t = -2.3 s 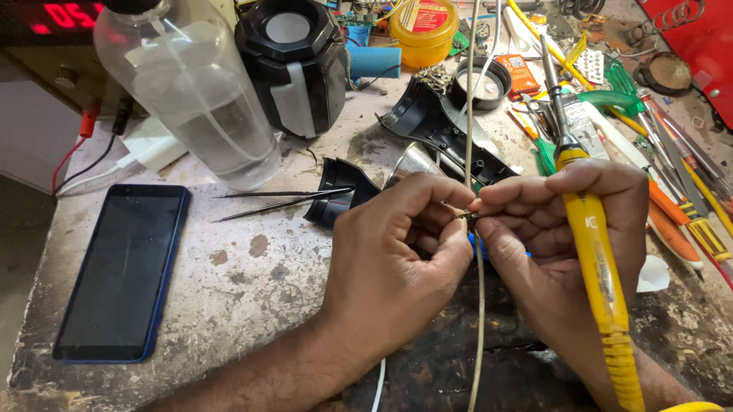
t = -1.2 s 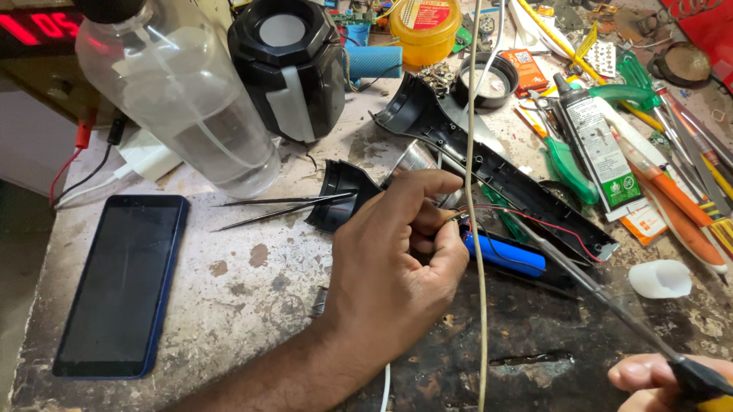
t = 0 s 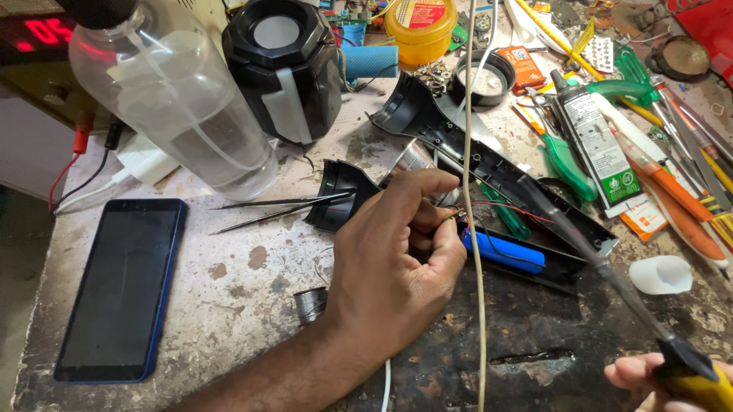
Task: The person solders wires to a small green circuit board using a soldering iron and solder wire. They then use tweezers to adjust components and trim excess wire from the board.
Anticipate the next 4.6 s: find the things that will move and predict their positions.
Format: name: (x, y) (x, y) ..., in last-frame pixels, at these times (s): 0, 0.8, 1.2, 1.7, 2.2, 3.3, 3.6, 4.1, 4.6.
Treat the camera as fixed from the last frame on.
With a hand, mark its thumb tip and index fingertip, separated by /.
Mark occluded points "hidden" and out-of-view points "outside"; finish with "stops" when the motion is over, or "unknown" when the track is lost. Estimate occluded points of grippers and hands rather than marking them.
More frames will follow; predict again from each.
yellow soldering iron: (687, 368) (648, 372) (644, 371) (712, 370) (647, 382) (637, 372) (630, 369) (623, 372) (603, 376)
spool of solder wire: (312, 304) (310, 303) (309, 304) (307, 304) (304, 304) (293, 309) (283, 312) (250, 324) (241, 325)
right hand: (668, 359)/(627, 343) (652, 356)/(630, 326) (643, 355)/(627, 322) (661, 371)/(629, 345) (665, 387)/(632, 372) (664, 372)/(619, 368) (652, 374)/(623, 364) (648, 373)/(616, 363) (640, 371)/(614, 363)

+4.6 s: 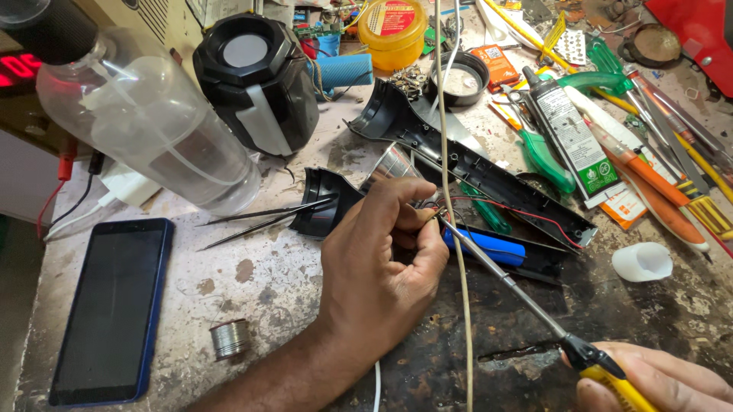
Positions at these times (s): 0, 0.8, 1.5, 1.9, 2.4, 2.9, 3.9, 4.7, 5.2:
small green circuit board: (438, 213) (440, 212) (440, 210) (442, 220) (451, 221) (469, 219) (466, 226) (465, 222) (467, 218)
yellow soldering iron: (598, 365) (608, 362) (622, 358) (700, 287) (542, 222) (567, 198) (537, 236) (544, 220) (557, 220)
left hand: (433, 225)/(428, 190) (436, 221)/(429, 188) (433, 219)/(423, 183) (434, 219)/(435, 200) (432, 220)/(440, 193) (452, 250)/(460, 200) (462, 247)/(465, 213) (463, 245)/(463, 206) (464, 247)/(460, 204)
right hand: (634, 358)/(608, 351) (597, 375)/(600, 346) (634, 373)/(605, 351) (598, 324)/(594, 300) (447, 258)/(505, 197) (482, 247)/(521, 182) (477, 244)/(507, 216) (479, 240)/(519, 202) (490, 241)/(529, 205)

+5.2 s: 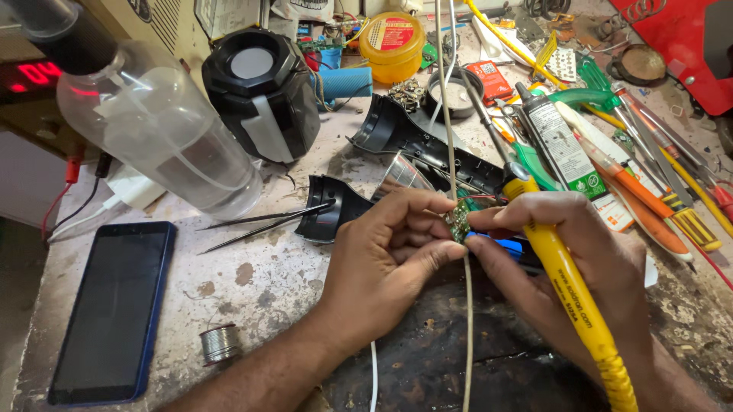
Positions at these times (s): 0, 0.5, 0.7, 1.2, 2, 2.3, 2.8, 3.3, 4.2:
small green circuit board: (458, 222) (460, 229) (459, 235) (455, 238) (442, 221) (441, 226) (441, 236) (439, 239) (442, 243)
yellow soldering iron: (538, 223) outside outside outside hidden hidden (659, 46) stops
metal tweezers: (265, 221) (265, 221) (265, 221) (265, 221) (200, 254) (316, 162) (609, 274) (572, 260) (567, 262)
left hand: (455, 249)/(451, 209) (466, 260)/(443, 229) (461, 267)/(435, 237) (463, 270)/(458, 189) (434, 235)/(433, 199) (415, 246)/(422, 186) (441, 267)/(438, 190) (439, 272)/(434, 191) (442, 273)/(438, 196)
right hand: (479, 244)/(514, 210) outside outside outside (237, 241)/(242, 239) (356, 215)/(349, 120) (562, 262)/(571, 203) (519, 265)/(535, 242) (513, 263)/(535, 242)

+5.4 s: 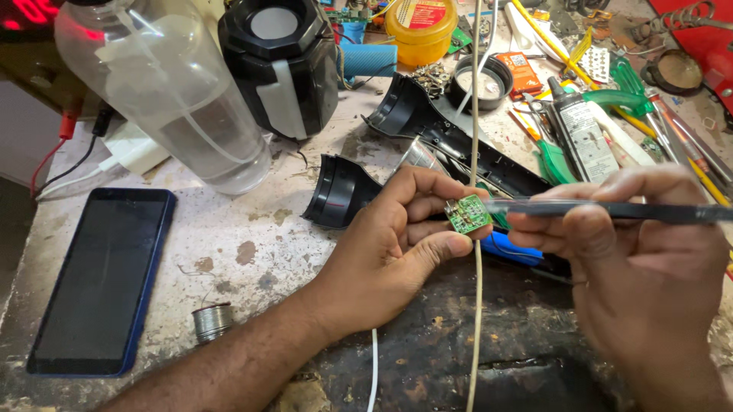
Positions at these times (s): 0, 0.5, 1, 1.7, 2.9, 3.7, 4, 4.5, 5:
metal tweezers: (613, 209) (596, 224) (585, 227) (586, 226) (586, 255) (580, 242) (580, 242) (581, 251) (581, 256)
left hand: (457, 241)/(460, 195) (444, 228)/(454, 191) (442, 222)/(456, 185) (444, 220)/(454, 190) (442, 214)/(461, 191) (441, 218)/(458, 190) (443, 215)/(461, 189) (442, 209)/(462, 187) (440, 204)/(464, 189)
right hand: (583, 204)/(602, 185) (527, 225)/(562, 199) (523, 225)/(560, 201) (527, 223)/(559, 197) (499, 236)/(532, 218) (510, 229)/(544, 214) (511, 231)/(546, 216) (514, 245)/(538, 204) (505, 241)/(518, 217)

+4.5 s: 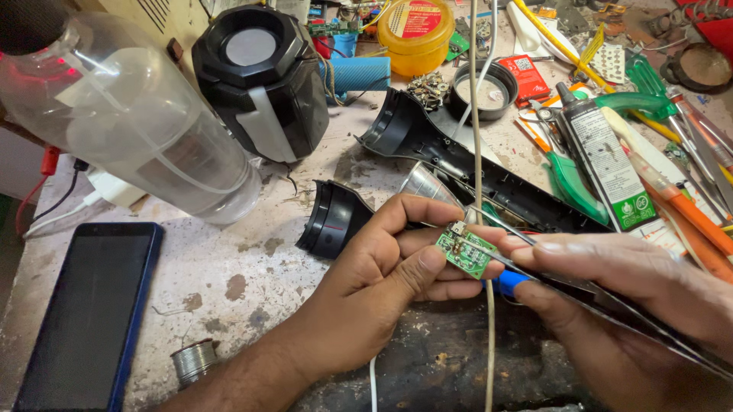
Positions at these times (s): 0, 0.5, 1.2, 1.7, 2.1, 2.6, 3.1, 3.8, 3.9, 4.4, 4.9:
small green circuit board: (465, 251) (462, 252) (467, 254) (472, 251) (480, 266) (477, 266) (482, 270) (482, 272) (481, 272) (481, 269) (477, 260)
metal tweezers: (596, 299) (595, 306) (598, 293) (602, 283) (582, 266) (580, 277) (580, 288) (571, 280) (572, 280) (576, 280) (600, 278)
left hand: (439, 245)/(462, 216) (436, 240)/(464, 218) (439, 244)/(464, 219) (453, 266)/(453, 223) (470, 284)/(474, 239) (471, 286)/(480, 242) (474, 292)/(482, 253) (475, 287)/(482, 248) (474, 286)/(482, 246) (473, 283)/(481, 244) (468, 283)/(468, 236)
right hand: (520, 286)/(544, 244) (509, 283)/(522, 260) (518, 265)/(531, 253) (540, 259)/(556, 244) (504, 261)/(526, 253) (510, 291)/(526, 278) (497, 282)/(543, 285) (496, 270)/(539, 287) (497, 271)/(538, 283) (501, 270)/(542, 284) (510, 270)/(561, 281)

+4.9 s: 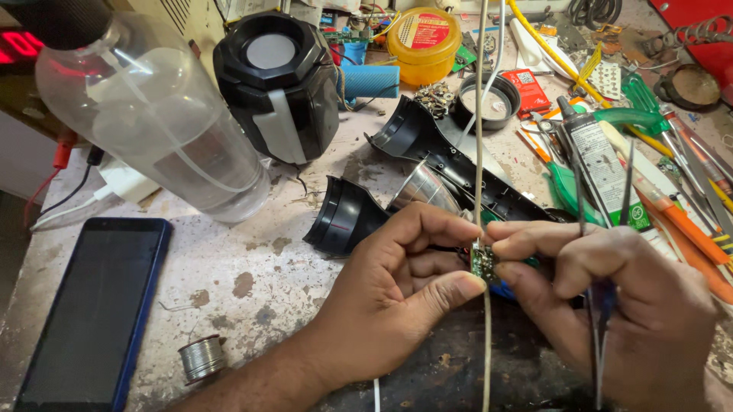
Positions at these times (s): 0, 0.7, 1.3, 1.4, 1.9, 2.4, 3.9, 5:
metal tweezers: (600, 280) (591, 280) (592, 275) (590, 275) (605, 270) (608, 271) (607, 299) (607, 300)
left hand: (472, 284)/(472, 239) (477, 299)/(464, 249) (468, 286)/(458, 241) (464, 281)/(459, 237) (455, 254)/(466, 226) (450, 250)/(478, 229) (467, 287)/(498, 232) (466, 286)/(496, 232)
right hand: (513, 272)/(562, 283) (500, 275)/(553, 289) (500, 282)/(554, 282) (494, 287)/(556, 284) (494, 289)/(571, 275) (485, 292)/(576, 271) (547, 282)/(552, 270) (537, 281)/(537, 261)

